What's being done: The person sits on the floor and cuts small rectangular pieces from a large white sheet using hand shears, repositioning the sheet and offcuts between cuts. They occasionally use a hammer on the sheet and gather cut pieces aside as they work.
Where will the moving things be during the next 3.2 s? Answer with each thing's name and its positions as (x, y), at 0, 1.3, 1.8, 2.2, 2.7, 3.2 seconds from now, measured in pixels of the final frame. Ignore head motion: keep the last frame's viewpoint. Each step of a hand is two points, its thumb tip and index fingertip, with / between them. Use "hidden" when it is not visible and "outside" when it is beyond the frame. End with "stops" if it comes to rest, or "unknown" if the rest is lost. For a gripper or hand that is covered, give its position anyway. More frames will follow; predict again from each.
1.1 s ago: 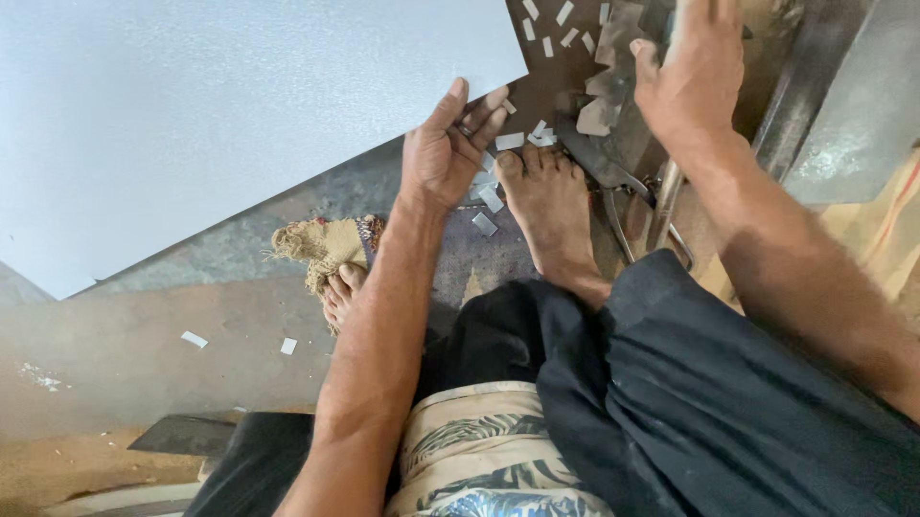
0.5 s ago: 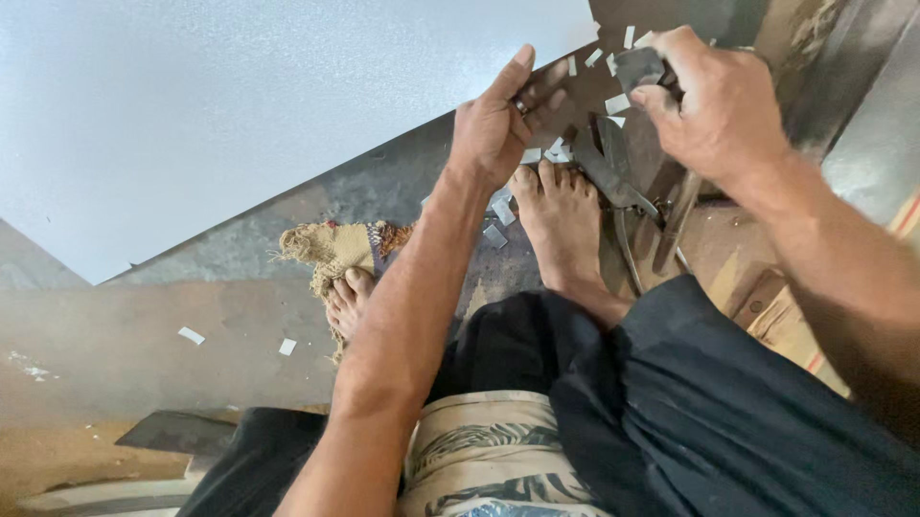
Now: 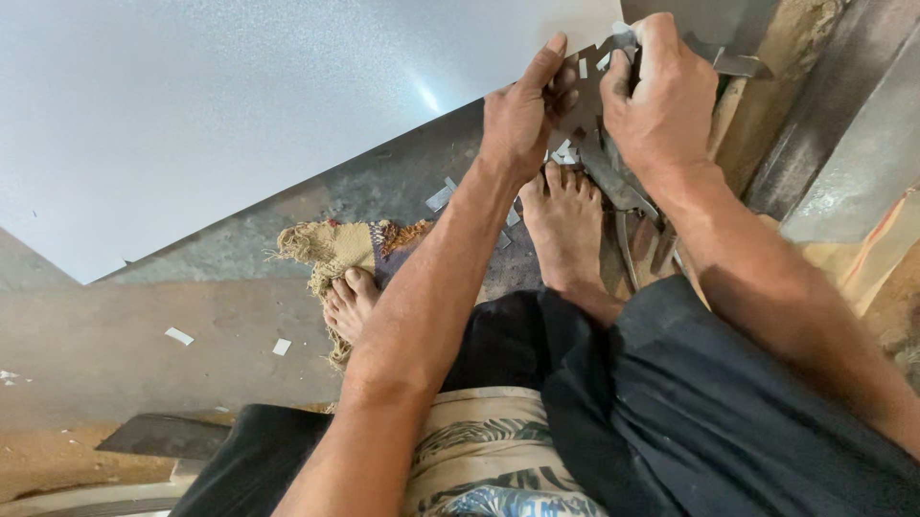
large white metal sheet: (244, 98) (240, 95) (254, 91) (257, 89) (265, 68) (258, 76)
notched metal template: (622, 46) (624, 75) (674, 95) stops
hand shears: (621, 195) (621, 195) (620, 194) (618, 221) (644, 148) (628, 131)
left hand: (554, 47)/(567, 61) (544, 59)/(552, 85) (538, 68)/(555, 69) (536, 71)/(551, 69) (559, 33)/(579, 27) (568, 29)/(583, 40)
right hand: (621, 58)/(635, 45) (640, 44)/(653, 50) (626, 243)/(665, 204) (622, 245)/(653, 217) (638, 259)/(643, 213) (597, 197)/(585, 148)

